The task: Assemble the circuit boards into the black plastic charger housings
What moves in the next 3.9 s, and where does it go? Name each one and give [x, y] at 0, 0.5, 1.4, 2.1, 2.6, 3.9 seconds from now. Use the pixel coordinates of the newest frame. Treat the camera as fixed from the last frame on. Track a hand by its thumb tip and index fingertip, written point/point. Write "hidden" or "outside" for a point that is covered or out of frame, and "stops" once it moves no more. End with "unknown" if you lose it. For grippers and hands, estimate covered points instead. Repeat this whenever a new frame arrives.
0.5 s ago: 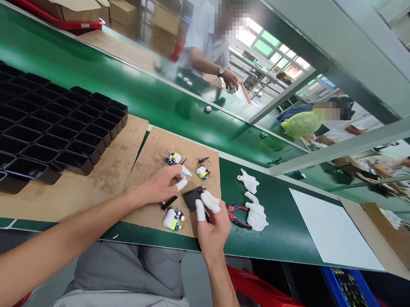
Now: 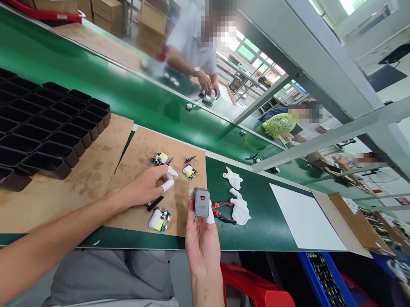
black charger housing with board and plug cap: [202, 203] [189, 202] [180, 202] [175, 191] [170, 197] [178, 193]
left hand: [173, 184]/[175, 181] [184, 211]/[190, 192] [185, 210]/[182, 195] [185, 204]/[184, 176] [178, 214]/[185, 188] [191, 206]/[182, 188]
right hand: [206, 204]/[202, 196] [188, 200]/[186, 193] [182, 210]/[173, 213] [177, 208]/[184, 195] [182, 207]/[190, 195] [187, 203]/[188, 198]

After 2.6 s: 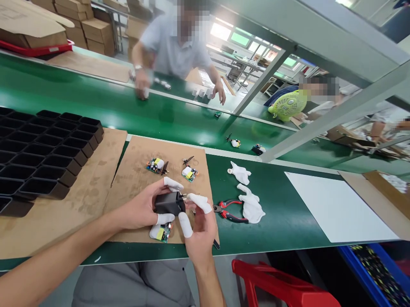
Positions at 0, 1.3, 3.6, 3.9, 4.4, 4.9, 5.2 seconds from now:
black charger housing with board and plug cap: [168, 203] [175, 197] [98, 180] stops
black plastic charger housing: hidden hidden hidden [22, 191] [149, 190] [163, 183] [163, 184]
circuit board with black plug cap: [235, 142] [235, 142] [192, 162] [188, 167] [185, 165] [180, 153] [180, 157]
left hand: [175, 220]/[181, 191] [185, 210]/[178, 191] unknown
right hand: [180, 212]/[187, 198] [186, 207]/[185, 201] [180, 170]/[186, 156] [185, 170]/[193, 154] [185, 173]/[194, 158] [186, 181]/[193, 165] [186, 179]/[193, 160]

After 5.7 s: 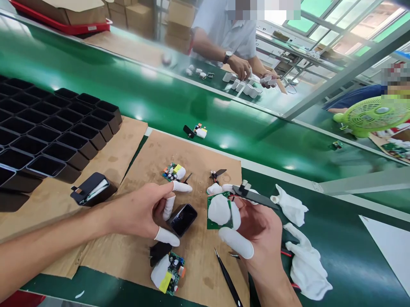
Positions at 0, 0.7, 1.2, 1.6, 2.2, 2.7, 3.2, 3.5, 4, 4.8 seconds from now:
black plastic charger housing: [182, 220] [180, 217] [178, 217] [176, 218] [176, 218] [181, 214] [182, 216] [182, 218] [173, 213] [172, 229]
circuit board with black plug cap: [222, 211] [200, 229] [194, 227] [189, 224] [187, 223] [185, 215] [186, 217] [186, 219] [188, 211] [192, 235]
left hand: [183, 240]/[187, 202] [183, 225]/[190, 199] [183, 228]/[192, 201] [181, 229]/[193, 200] [183, 228]/[194, 201] [183, 228]/[189, 202] [187, 233]/[191, 200] [185, 235]/[192, 201] [179, 215]/[189, 199] [182, 268]/[191, 217]
right hand: [210, 235]/[225, 195] [188, 276]/[208, 205] [179, 267]/[201, 206] [174, 255]/[193, 205] [172, 248]/[190, 206] [168, 240]/[185, 197] [200, 205]/[197, 193] [193, 217]/[197, 204] [185, 231]/[202, 188] [182, 251]/[190, 221]

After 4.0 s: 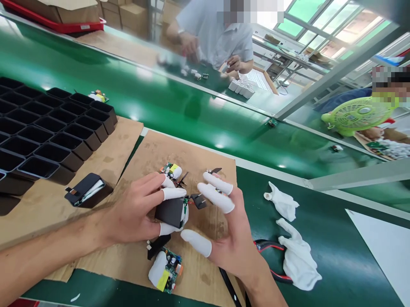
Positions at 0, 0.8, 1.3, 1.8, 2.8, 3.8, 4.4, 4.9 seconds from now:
black plastic charger housing: [170, 211] [169, 226] [162, 227] [169, 220] [181, 224] [178, 223] stops
circuit board with black plug cap: [185, 209] [189, 232] [186, 231] [188, 219] [205, 238] [192, 233] stops
left hand: [176, 213]/[186, 196] [179, 264]/[187, 214] [180, 256]/[180, 228] [183, 246]/[190, 201] [183, 246]/[190, 206] [186, 248]/[189, 209] [184, 244]/[189, 208] [182, 242]/[190, 211]
right hand: [182, 228]/[198, 185] [179, 247]/[187, 218] [188, 236]/[194, 215] [176, 241]/[192, 197] [202, 293]/[210, 211] [181, 268]/[200, 213] [181, 265]/[198, 212] [183, 258]/[201, 210]

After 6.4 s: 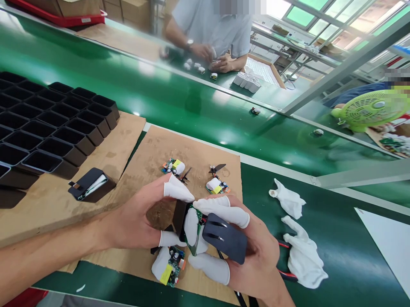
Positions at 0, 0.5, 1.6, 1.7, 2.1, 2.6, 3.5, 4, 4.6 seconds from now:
circuit board with black plug cap: [195, 229] [194, 228] [193, 226] [195, 227] [213, 241] [195, 229] [192, 226] [188, 220] [191, 221]
right hand: [185, 260]/[201, 208] [183, 259]/[204, 208] [183, 252]/[200, 206] [188, 253]/[206, 206] [208, 279]/[221, 212] [187, 259]/[208, 209] [184, 252]/[201, 209] [179, 242]/[190, 208] [201, 208]/[196, 194]

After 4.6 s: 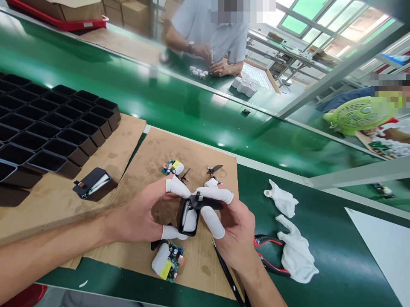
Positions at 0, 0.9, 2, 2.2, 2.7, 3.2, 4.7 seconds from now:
black plastic charger housing: [187, 216] [188, 212] outside outside outside [191, 281] [197, 196]
circuit board with black plug cap: [190, 217] [192, 214] hidden hidden outside [229, 261] [218, 197]
left hand: [188, 235]/[191, 202] [190, 235]/[188, 194] unknown
right hand: [200, 205]/[194, 192] [222, 220]/[228, 196] outside outside outside [233, 266]/[203, 228] [213, 197]/[229, 170]

